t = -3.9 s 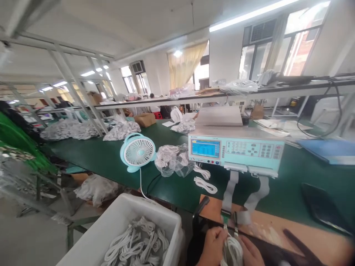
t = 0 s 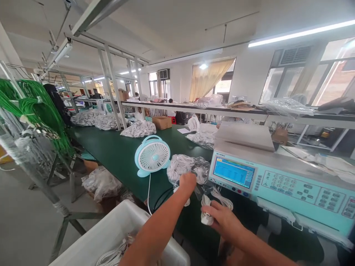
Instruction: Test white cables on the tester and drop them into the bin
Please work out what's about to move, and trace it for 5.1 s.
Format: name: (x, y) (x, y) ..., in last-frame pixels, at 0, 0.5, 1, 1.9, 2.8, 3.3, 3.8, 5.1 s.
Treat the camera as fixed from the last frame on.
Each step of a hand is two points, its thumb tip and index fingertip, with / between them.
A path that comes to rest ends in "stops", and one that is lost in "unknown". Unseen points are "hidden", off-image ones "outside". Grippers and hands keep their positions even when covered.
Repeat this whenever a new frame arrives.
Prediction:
coiled white cable: (206, 211) (200, 182) (198, 176) hidden hidden hidden hidden hidden
coiled white cable: (185, 199) (180, 200) (180, 201) outside hidden outside hidden outside
left hand: (194, 180)/(193, 180) (191, 179)/(189, 179) (190, 177)/(188, 179) outside outside outside outside outside
right hand: (210, 218)/(202, 212) (200, 187)/(197, 179) (200, 183)/(197, 178) outside outside outside outside outside

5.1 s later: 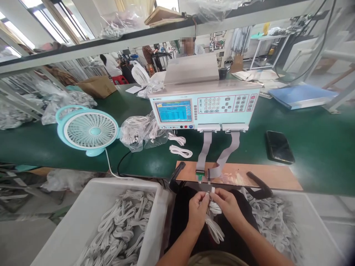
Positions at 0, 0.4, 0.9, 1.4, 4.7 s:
coiled white cable: (215, 207) (212, 204) (209, 203) (209, 201) hidden
coiled white cable: (215, 230) (208, 226) (195, 223) (204, 216) hidden
left hand: (209, 195)/(211, 199) (206, 193)/(208, 199) (202, 191)/(202, 200) (200, 186)/(201, 195) (203, 159)/(204, 162)
right hand: (211, 193)/(213, 200) (208, 191)/(207, 195) (207, 187)/(206, 192) (207, 188)/(204, 188) (200, 159)/(199, 158)

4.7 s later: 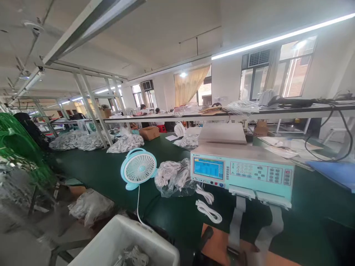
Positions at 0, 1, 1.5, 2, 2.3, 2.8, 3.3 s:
left hand: (237, 229)/(237, 234) outside outside outside outside outside outside
right hand: (233, 228)/(231, 226) outside outside outside outside outside outside

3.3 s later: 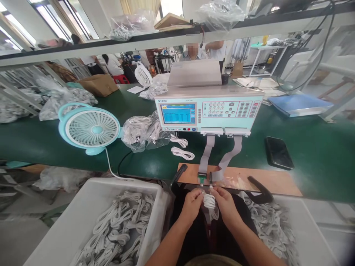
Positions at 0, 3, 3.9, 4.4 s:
coiled white cable: (210, 205) (205, 205) (226, 223) hidden
coiled white cable: hidden hidden (214, 235) (225, 231)
coiled white cable: hidden hidden (196, 247) (207, 251)
right hand: (210, 188)/(210, 194) (209, 191)/(208, 193) (229, 207)/(230, 217) (228, 216)/(222, 224)

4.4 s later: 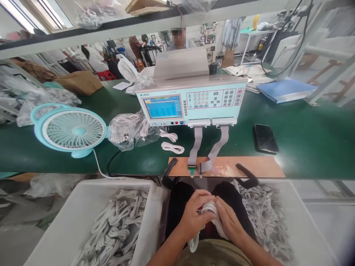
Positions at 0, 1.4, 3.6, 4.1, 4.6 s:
coiled white cable: (212, 216) (203, 210) hidden hidden hidden
coiled white cable: (194, 236) (181, 230) hidden hidden (203, 225)
left hand: (214, 214)/(214, 198) (198, 193)/(198, 200) unknown
right hand: (215, 202)/(210, 210) (202, 201)/(203, 205) unknown

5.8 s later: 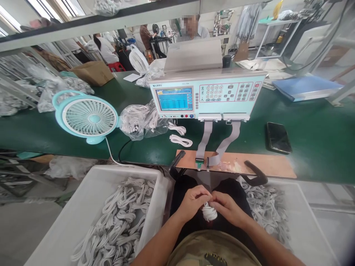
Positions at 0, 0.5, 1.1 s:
coiled white cable: (209, 211) (212, 222) (215, 210)
left hand: (210, 197)/(212, 201) (216, 208)/(221, 210) (206, 199)/(212, 199)
right hand: (211, 203)/(211, 208) (208, 211)/(208, 218) (210, 195)/(207, 201)

